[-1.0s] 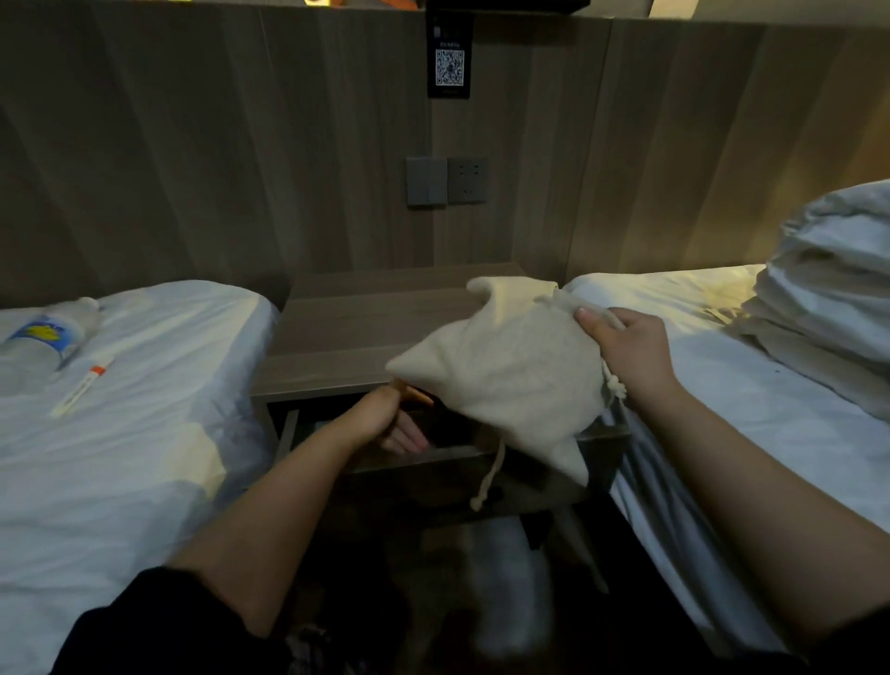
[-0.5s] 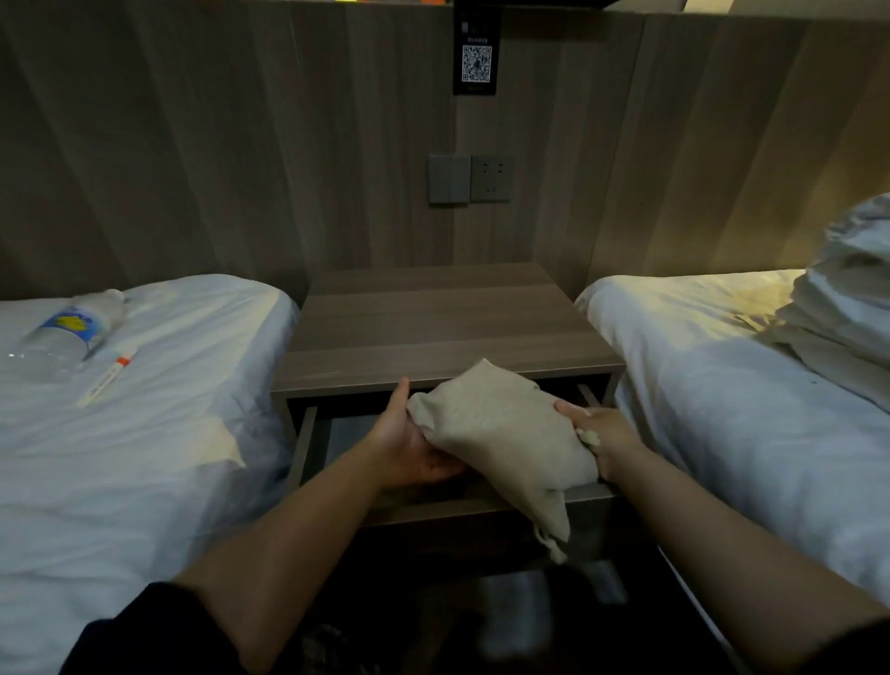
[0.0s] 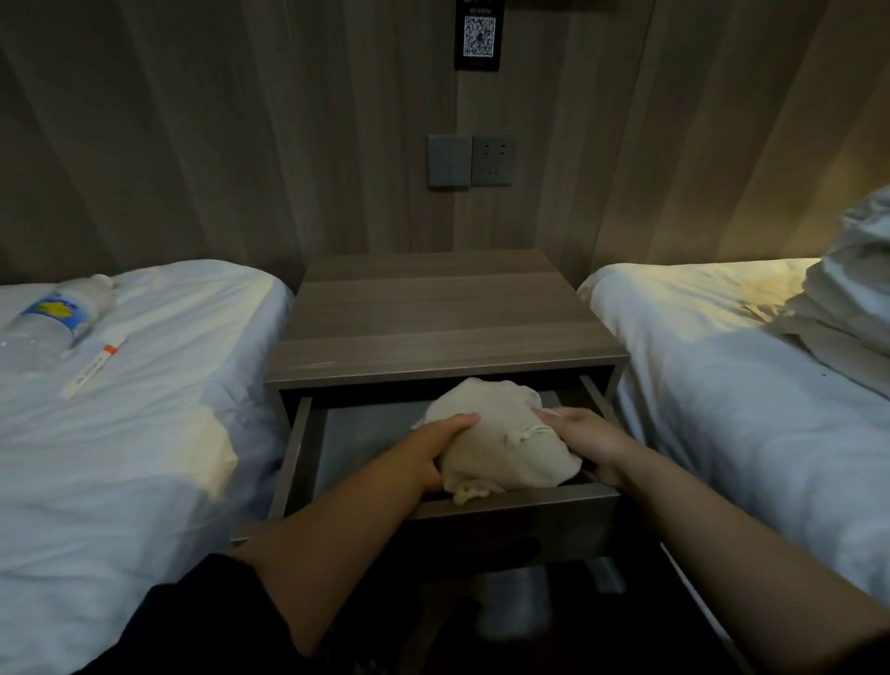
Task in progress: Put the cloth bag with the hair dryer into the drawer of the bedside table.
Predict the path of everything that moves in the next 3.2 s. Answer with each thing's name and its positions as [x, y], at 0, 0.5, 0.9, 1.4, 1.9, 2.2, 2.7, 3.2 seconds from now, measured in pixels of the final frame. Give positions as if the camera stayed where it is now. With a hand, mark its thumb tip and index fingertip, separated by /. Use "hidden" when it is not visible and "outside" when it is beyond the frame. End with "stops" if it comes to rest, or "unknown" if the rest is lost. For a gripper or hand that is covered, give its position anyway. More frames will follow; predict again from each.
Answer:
beige drawstring cloth bag: [496, 438] [486, 438] [466, 433] [469, 438] [445, 448] [433, 448] [433, 448] hidden
wooden bedside table drawer: [456, 532] [456, 532] [456, 532] [456, 532] [456, 532] [456, 532] [469, 517] [449, 412]
left hand: [485, 415]/[480, 430] [461, 415]/[465, 433] [425, 420]/[437, 429] [409, 431]/[412, 435] [412, 422]/[376, 418] [469, 442]/[468, 427] [475, 481]/[465, 475] [457, 407]/[456, 338]
right hand: [529, 405]/[522, 426] [531, 418]/[512, 421] [574, 470]/[525, 453] [588, 412]/[574, 411] [530, 447]/[540, 449] [506, 456]/[504, 454] [522, 484]/[521, 471] [501, 415]/[502, 352]

